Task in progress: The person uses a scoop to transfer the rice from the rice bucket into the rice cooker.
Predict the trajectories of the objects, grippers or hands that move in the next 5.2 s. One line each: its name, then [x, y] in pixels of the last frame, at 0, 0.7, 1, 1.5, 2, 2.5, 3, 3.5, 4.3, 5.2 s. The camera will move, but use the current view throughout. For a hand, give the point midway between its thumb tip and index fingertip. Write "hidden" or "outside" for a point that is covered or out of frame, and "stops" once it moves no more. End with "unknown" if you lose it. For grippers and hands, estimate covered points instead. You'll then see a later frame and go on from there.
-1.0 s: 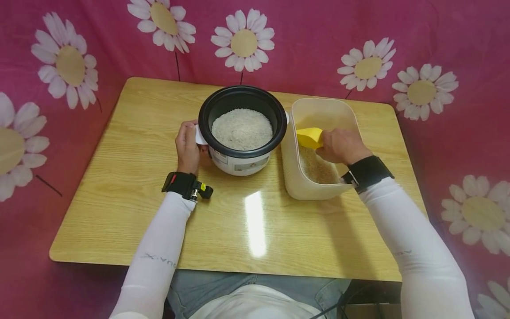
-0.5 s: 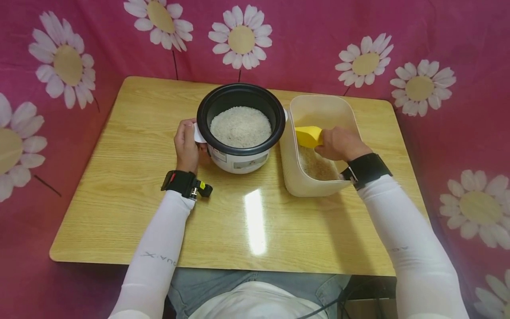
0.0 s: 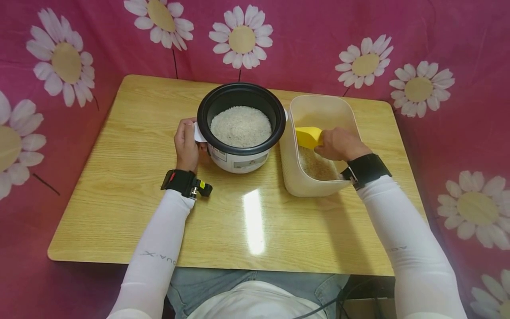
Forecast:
yellow plastic scoop: [314, 137] [314, 137] [314, 137] [312, 140] [313, 147] [316, 152] [319, 160] [321, 164] [333, 165] [346, 153]
right hand: [321, 149] [321, 148] [320, 148] [320, 149] [320, 152] [323, 157] [326, 158] [329, 168] [346, 172] [354, 163]

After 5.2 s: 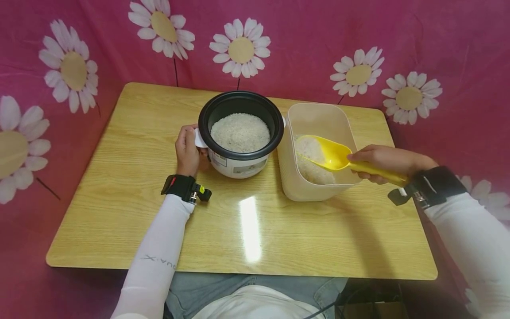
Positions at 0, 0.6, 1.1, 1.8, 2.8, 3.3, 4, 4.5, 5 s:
yellow plastic scoop: [341, 158] [350, 148] [339, 135] [283, 123] [266, 115] [267, 104] [287, 92] [293, 91] [293, 93]
right hand: [349, 167] [355, 159] [341, 147] [289, 140] [277, 131] [280, 121] [291, 112] [296, 111] [298, 112]

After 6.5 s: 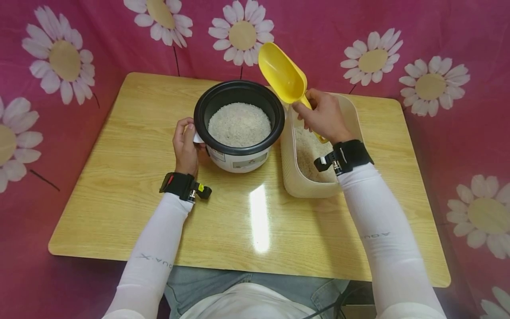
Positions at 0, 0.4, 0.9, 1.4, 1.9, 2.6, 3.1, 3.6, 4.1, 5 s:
yellow plastic scoop: [292, 87] [291, 89] [291, 90] [289, 89] [312, 92] [339, 125] [333, 133] [322, 129] [323, 138] [326, 169]
right hand: [297, 106] [296, 107] [296, 108] [296, 106] [320, 113] [351, 141] [345, 147] [336, 142] [337, 148] [334, 171]

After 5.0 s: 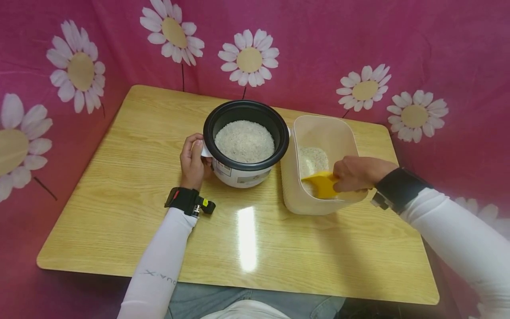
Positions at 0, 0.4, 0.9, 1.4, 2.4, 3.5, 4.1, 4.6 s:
yellow plastic scoop: [326, 184] [320, 184] [315, 176] [310, 169] [308, 162] stops
right hand: [334, 187] [327, 190] [321, 184] [313, 174] [312, 165] [314, 170] stops

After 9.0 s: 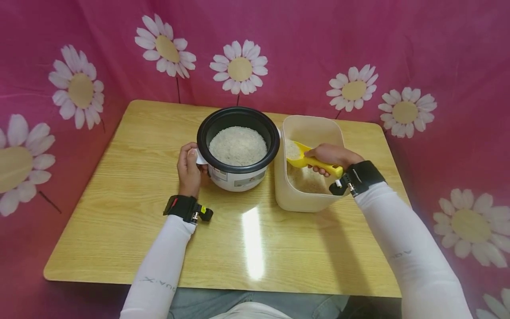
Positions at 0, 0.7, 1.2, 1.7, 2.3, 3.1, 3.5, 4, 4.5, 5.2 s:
yellow plastic scoop: [303, 157] [310, 151] [319, 149] [326, 150] [298, 141] [264, 133] [264, 125] [274, 122] [303, 119] [315, 149]
right hand: [307, 162] [315, 160] [323, 160] [328, 163] [305, 155] [275, 149] [278, 143] [290, 140] [309, 139] [322, 164]

